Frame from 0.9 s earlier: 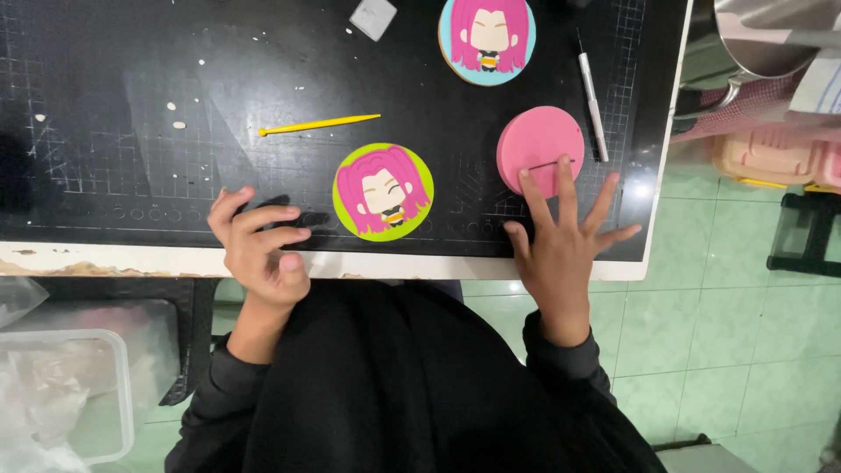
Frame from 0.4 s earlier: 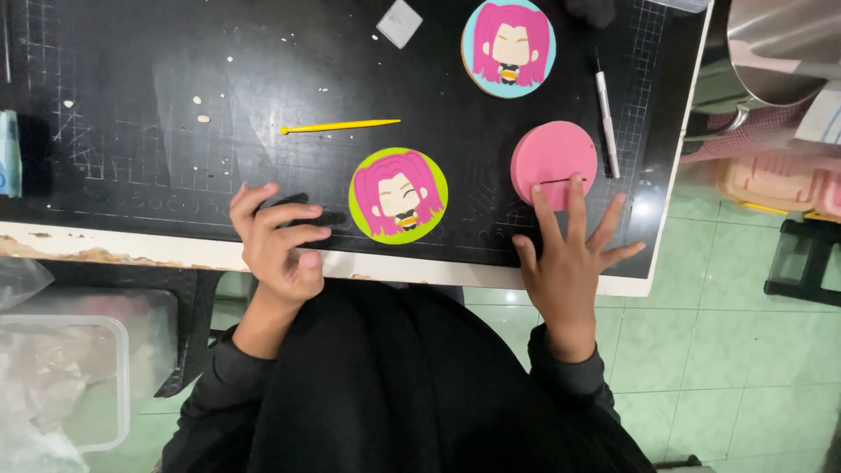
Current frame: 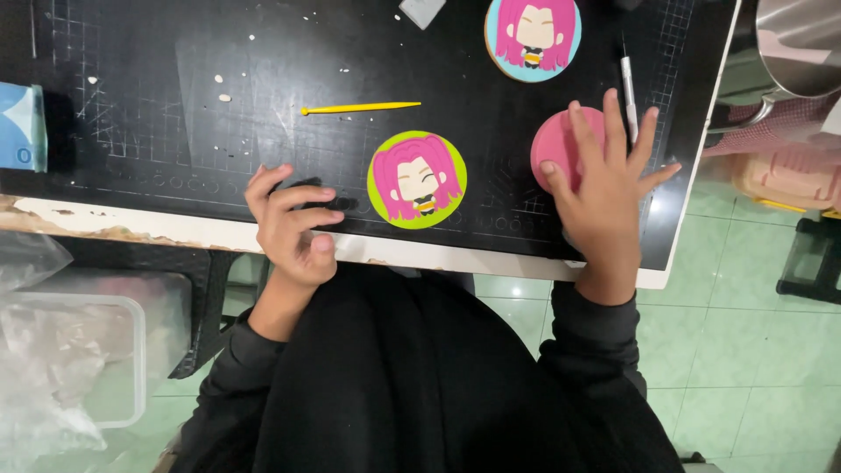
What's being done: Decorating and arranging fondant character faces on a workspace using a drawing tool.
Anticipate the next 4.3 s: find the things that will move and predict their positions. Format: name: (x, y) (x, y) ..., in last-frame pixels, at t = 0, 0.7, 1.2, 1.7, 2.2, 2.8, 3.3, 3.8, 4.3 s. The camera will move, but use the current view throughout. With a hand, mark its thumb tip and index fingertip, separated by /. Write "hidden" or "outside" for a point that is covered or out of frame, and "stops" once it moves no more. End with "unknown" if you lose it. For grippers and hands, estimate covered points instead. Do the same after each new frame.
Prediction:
thin black fondant strand: (579, 156) (578, 133) (579, 147) (573, 155) (575, 162) (578, 167) (574, 167) (579, 164) (580, 144)
right hand: (546, 157)/(573, 104) (597, 146)/(608, 128) (604, 152)/(605, 154) (622, 151)/(606, 141) (544, 200)/(562, 156) (545, 213)/(569, 166) (541, 215)/(568, 168) (546, 211)/(572, 163) (539, 186)/(580, 130)

